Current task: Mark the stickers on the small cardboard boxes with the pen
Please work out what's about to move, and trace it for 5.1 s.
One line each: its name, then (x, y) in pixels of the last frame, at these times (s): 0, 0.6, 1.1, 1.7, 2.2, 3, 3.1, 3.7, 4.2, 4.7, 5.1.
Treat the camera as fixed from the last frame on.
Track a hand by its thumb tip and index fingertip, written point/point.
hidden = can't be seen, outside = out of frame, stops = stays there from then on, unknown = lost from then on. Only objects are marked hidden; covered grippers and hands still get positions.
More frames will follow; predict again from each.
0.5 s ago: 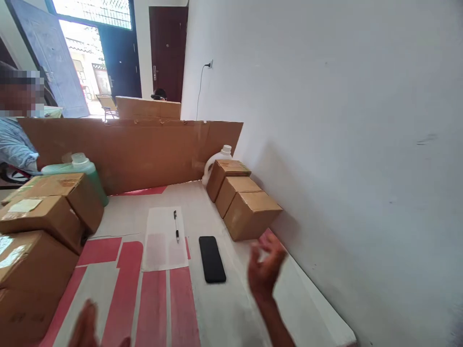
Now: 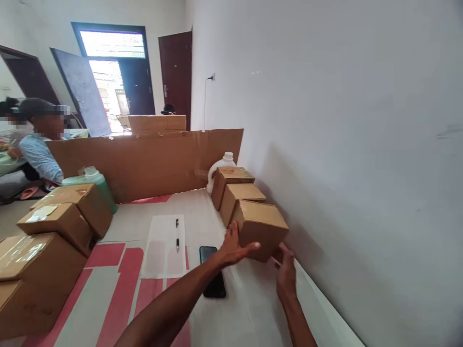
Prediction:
cardboard box with round black sticker: (259, 229) (193, 232) (137, 253) (139, 256) (134, 270) (118, 248) (120, 250) (129, 320) (131, 323) (140, 295) (129, 322)
left hand: (259, 248)/(233, 223) (188, 290)/(161, 246) (108, 275)/(112, 260) (112, 277)/(118, 257) (114, 271)/(122, 249) (97, 252)/(107, 252) (99, 255)/(108, 259) (118, 297)/(107, 322) (157, 258)/(148, 264) (157, 261)/(149, 258) (155, 289)/(148, 264)
right hand: (292, 251)/(279, 244) (203, 263)/(206, 246) (158, 274)/(164, 259) (165, 268)/(162, 263) (163, 269)/(164, 280) (132, 259)/(139, 248) (140, 255)/(142, 256) (168, 288)/(167, 297) (162, 261)/(159, 259) (173, 236)/(177, 239) (173, 237)/(175, 242)

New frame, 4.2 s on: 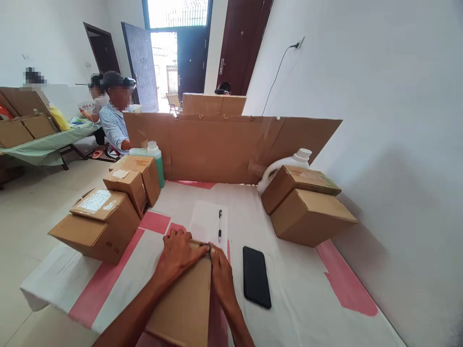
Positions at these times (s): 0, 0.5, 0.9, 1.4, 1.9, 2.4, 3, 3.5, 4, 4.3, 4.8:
cardboard box with round black sticker: (184, 299) (192, 275) (184, 297) (183, 298) (183, 302) (185, 290) stops
black and clear pen: (220, 226) (220, 224) (235, 236) (219, 241) (234, 233) (228, 234) (228, 234) (228, 234) (228, 234) (228, 234) hidden
black smartphone: (256, 277) (256, 277) (256, 277) (256, 277) (256, 277) (256, 277) (250, 275) (252, 281) (219, 268) stops
left hand: (206, 246)/(194, 248) (206, 249)/(195, 241) (203, 275)/(195, 247) (203, 275)/(194, 248) (202, 274)/(195, 244) (164, 265)/(164, 249) (192, 276)/(184, 241) (194, 283)/(189, 251) stops
right hand: (212, 251)/(205, 246) (217, 228)/(221, 231) (228, 233)/(225, 237) (214, 243)/(213, 250) (230, 236)/(233, 244) (226, 267)/(221, 269) (242, 272)/(253, 274) (258, 274)/(239, 268) (233, 259)/(211, 257) (228, 256)/(209, 253) (228, 255)/(211, 250)

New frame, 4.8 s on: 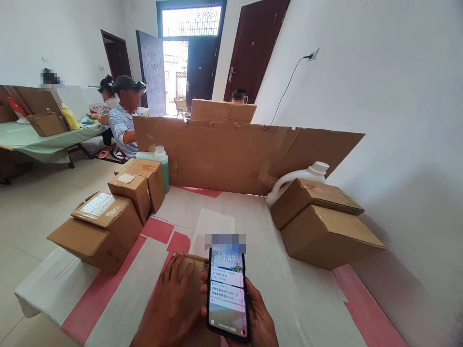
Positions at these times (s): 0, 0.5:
black smartphone: (227, 289) (241, 296)
right hand: (238, 277)/(219, 269) (249, 277)/(222, 268)

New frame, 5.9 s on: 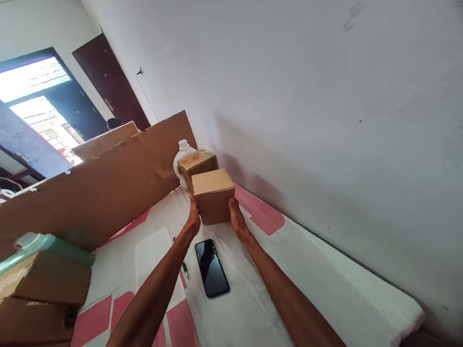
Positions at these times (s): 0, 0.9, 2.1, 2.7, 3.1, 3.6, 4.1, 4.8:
cardboard box with dark corner patch: (213, 196) (129, 301) (94, 342) (111, 343) (109, 343) outside outside outside
left hand: (191, 191)/(203, 187) (91, 346)/(104, 316) outside/(66, 334) (90, 337)/(82, 301) (87, 344)/(86, 301) (95, 339)/(91, 301) (87, 322)/(104, 297) outside
right hand: (235, 194)/(228, 187) (149, 309)/(155, 297) unknown

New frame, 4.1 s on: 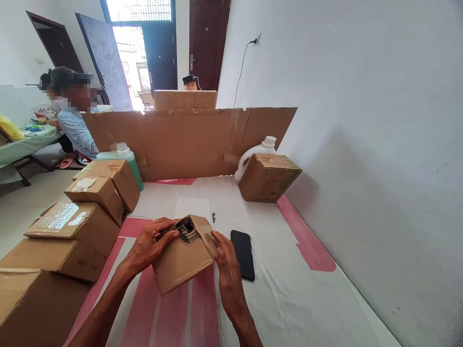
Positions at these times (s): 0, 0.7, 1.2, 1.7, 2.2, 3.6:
cardboard box with dark corner patch: (184, 254) (181, 298) (177, 307) (173, 279) (175, 308) (158, 301)
black and clear pen: (214, 222) (214, 222) (214, 222) (214, 227) (222, 256) (211, 227)
left hand: (179, 230)/(186, 221) (181, 269)/(185, 256) (162, 281)/(163, 243) (157, 265)/(161, 245) (170, 281)/(170, 246) (149, 269)/(152, 246)
right hand: (222, 247)/(213, 234) (194, 269)/(194, 245) (172, 269)/(158, 275) (217, 238)/(218, 241) (190, 258)/(189, 257) (211, 239)/(212, 242)

